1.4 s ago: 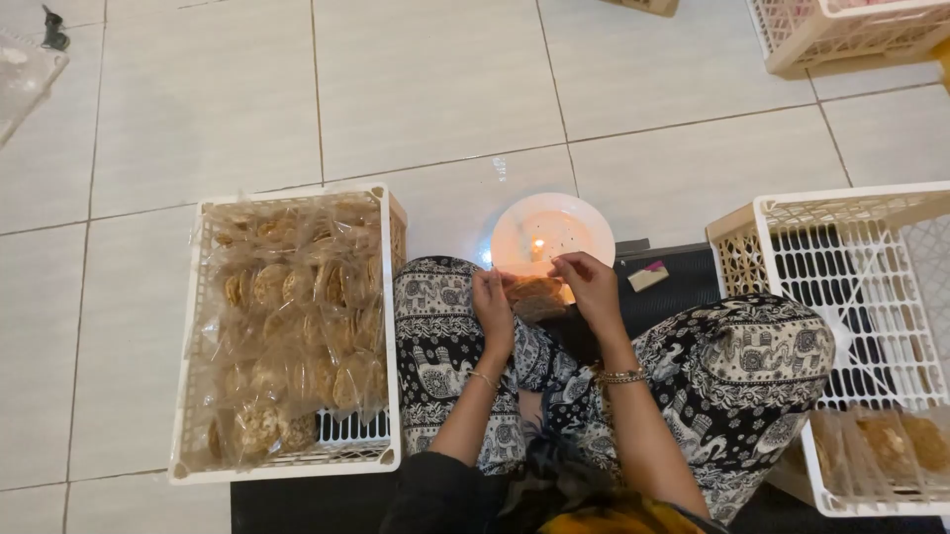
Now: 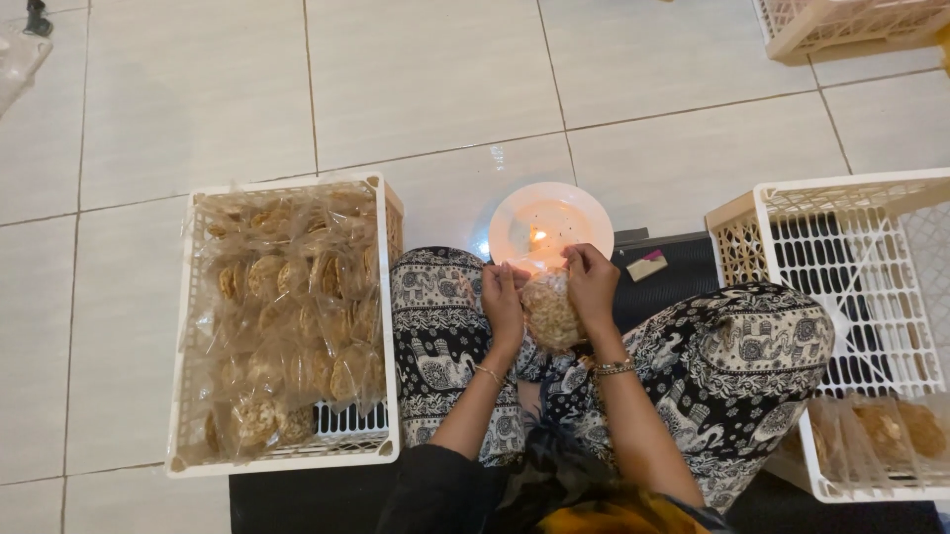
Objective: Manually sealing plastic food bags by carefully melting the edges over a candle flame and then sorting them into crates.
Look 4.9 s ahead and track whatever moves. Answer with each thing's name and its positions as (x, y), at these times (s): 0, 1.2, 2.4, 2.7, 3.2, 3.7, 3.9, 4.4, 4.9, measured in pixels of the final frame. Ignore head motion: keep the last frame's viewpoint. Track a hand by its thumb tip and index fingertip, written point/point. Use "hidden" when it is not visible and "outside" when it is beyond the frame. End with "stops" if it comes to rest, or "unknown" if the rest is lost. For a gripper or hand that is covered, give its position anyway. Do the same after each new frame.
clear plastic bag of round crackers: (548, 307) (538, 293) (532, 279) stops
left hand: (503, 262)/(513, 271) (491, 256)/(500, 263) (489, 251)/(500, 257) (493, 247)/(503, 254) (490, 241)/(500, 249) stops
right hand: (568, 247)/(562, 256) (549, 231)/(549, 247) (550, 223)/(542, 241) (554, 223)/(546, 238) (549, 217)/(542, 231) (549, 214)/(543, 232) (555, 214)/(545, 231) (557, 215)/(548, 231) (559, 220)/(553, 227)

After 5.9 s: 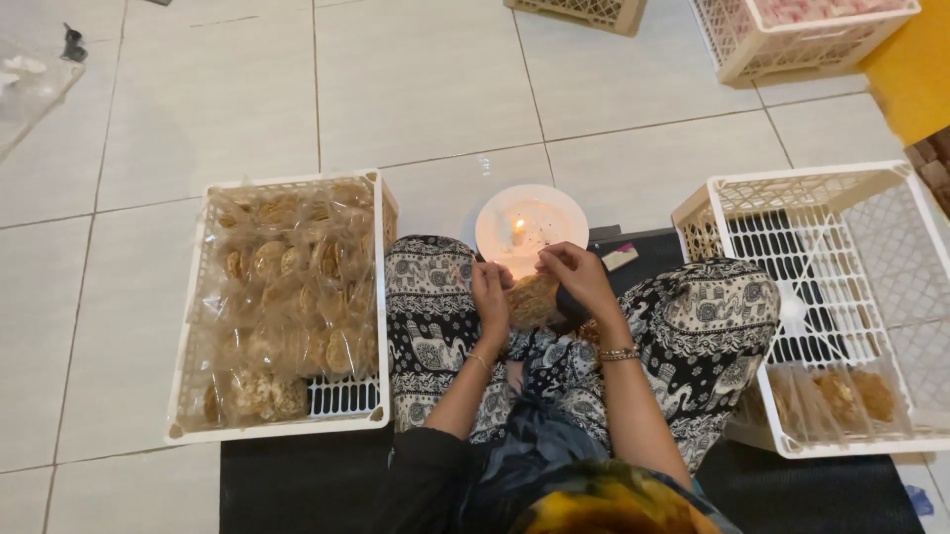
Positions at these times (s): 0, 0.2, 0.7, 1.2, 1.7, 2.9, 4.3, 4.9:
clear plastic bag of round crackers: (533, 298) (531, 307) (531, 329) (546, 337) (553, 314) (543, 257) stops
left hand: (487, 260)/(496, 267) (484, 268)/(494, 275) (486, 288)/(496, 294) (501, 292)/(511, 300) (502, 279)/(513, 288) (499, 224)/(509, 233) stops
right hand: (541, 255)/(539, 253) (535, 268)/(533, 271) (527, 290)/(526, 289) (542, 292)/(543, 289) (558, 266)/(548, 270) (548, 215)/(548, 222) (558, 216)/(552, 227) (556, 212)/(552, 223)

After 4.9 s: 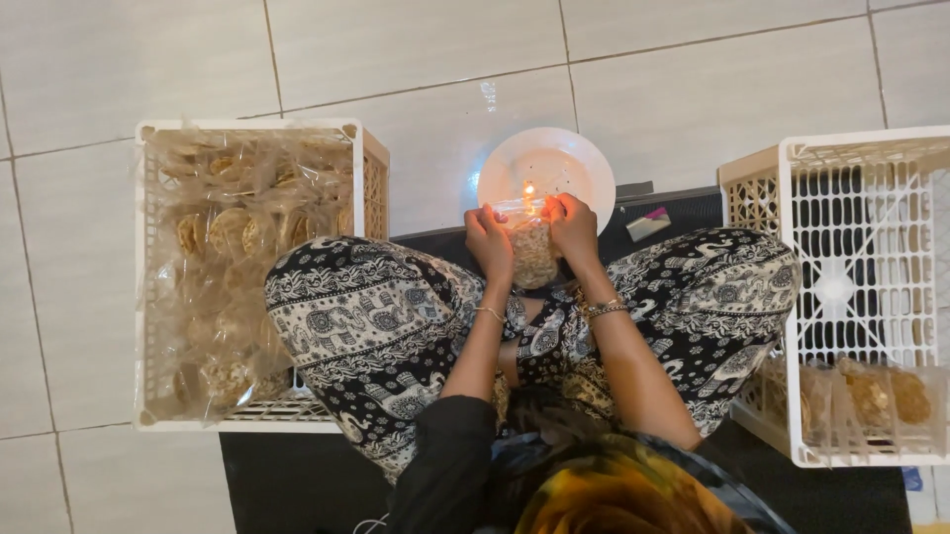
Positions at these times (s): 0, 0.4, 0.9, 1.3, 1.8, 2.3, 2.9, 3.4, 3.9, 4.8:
clear plastic bag of round crackers: (530, 248) (530, 245) (533, 247) (533, 253) (531, 270) (530, 286) (533, 289) (531, 288) (536, 279) (517, 251)
white plate with a lit candle: (546, 190) (546, 190) (546, 190) (546, 190) (546, 190) (546, 190) (541, 196) (541, 192) (538, 179) (527, 170)
left hand: (484, 206)/(494, 216) (482, 203)/(493, 213) (486, 203)/(497, 214) (489, 206)/(499, 217) (494, 226)/(503, 235) (491, 244)/(501, 253) (489, 251)/(500, 263) (480, 248)/(490, 259) (483, 243)/(492, 251) (483, 200)/(488, 210)
right hand: (551, 201)/(546, 213) (551, 200)/(546, 214) (553, 201)/(547, 216) (559, 208)/(551, 220) (541, 229)/(546, 223) (532, 246)/(536, 242) (582, 235)/(609, 224) (573, 236)/(589, 229) (573, 216)/(590, 211) (534, 213)/(538, 214)

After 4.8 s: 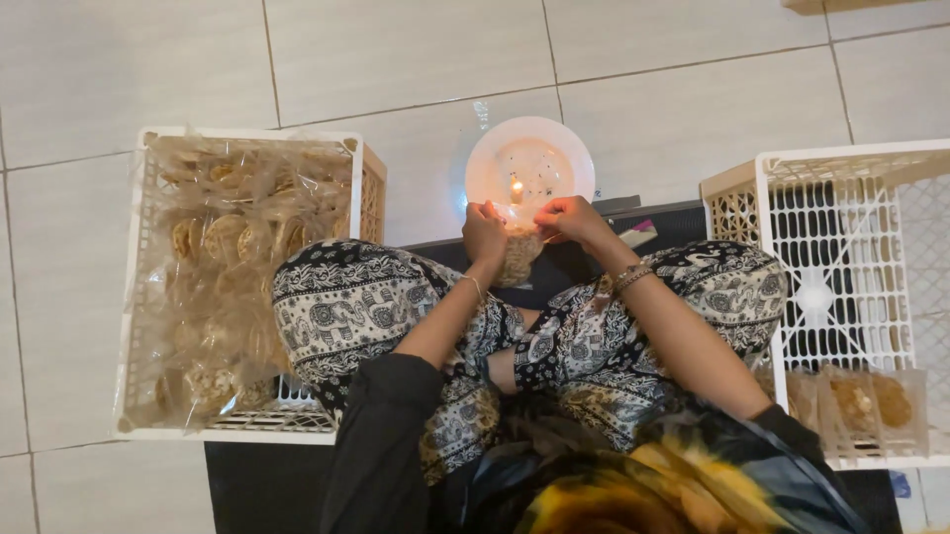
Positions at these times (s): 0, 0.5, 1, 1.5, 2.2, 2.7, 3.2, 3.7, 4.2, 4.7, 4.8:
left hand: (487, 203)/(491, 213) (480, 196)/(485, 208) (481, 193)/(488, 206) (484, 192)/(489, 205) (497, 198)/(500, 209) (501, 208)/(506, 220) (505, 212)/(510, 223) (485, 195)/(486, 202) (508, 179)/(508, 177) stops
right hand: (536, 216)/(538, 218) (539, 203)/(534, 214) (542, 198)/(537, 210) (544, 198)/(538, 211) (547, 212)/(547, 209) (539, 222)/(541, 222) (536, 223)/(540, 224) stops

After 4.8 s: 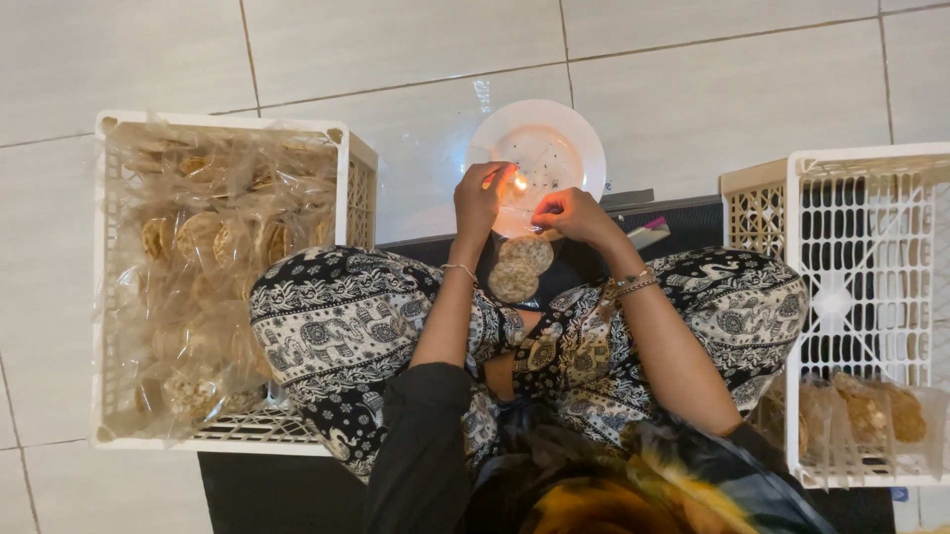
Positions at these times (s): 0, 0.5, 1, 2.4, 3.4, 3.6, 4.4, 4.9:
clear plastic bag of round crackers: (520, 263) (518, 256) (521, 244) stops
left hand: (514, 169)/(511, 167) (482, 184)/(495, 197) (508, 199)/(505, 200) (495, 190)/(496, 195) (512, 198)/(514, 202) (513, 198)/(514, 203) (505, 197)/(506, 201) (500, 194)/(502, 198)
right hand: (536, 222)/(536, 222) (538, 214)/(536, 214) (535, 200)/(535, 201) (542, 193)/(540, 192) (542, 201)/(541, 203) (535, 204)/(536, 204) (540, 201)/(541, 201) (542, 199)/(542, 204)

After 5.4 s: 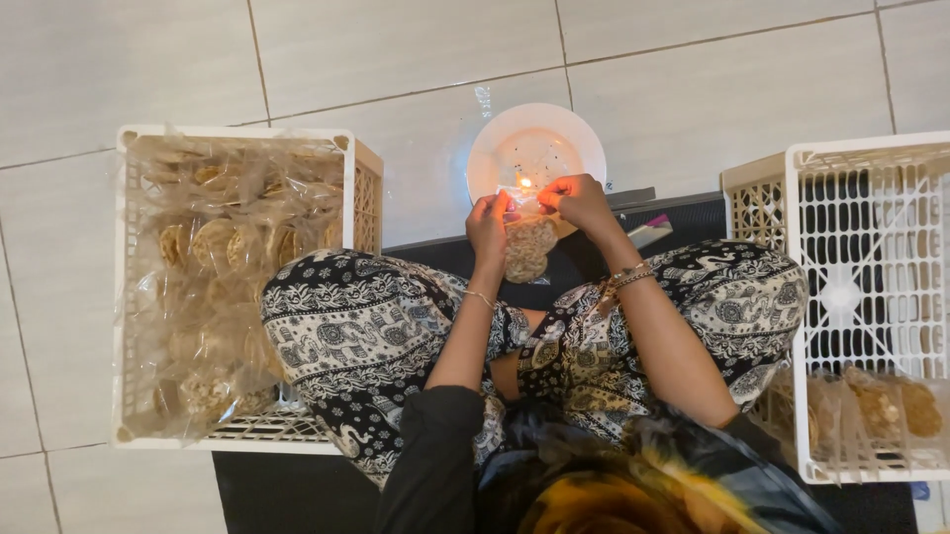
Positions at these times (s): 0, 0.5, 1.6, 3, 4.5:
left hand: (500, 192)/(503, 196) (505, 191)/(509, 196) (524, 204)/(527, 209) (503, 198)/(507, 202) (513, 195)/(515, 200)

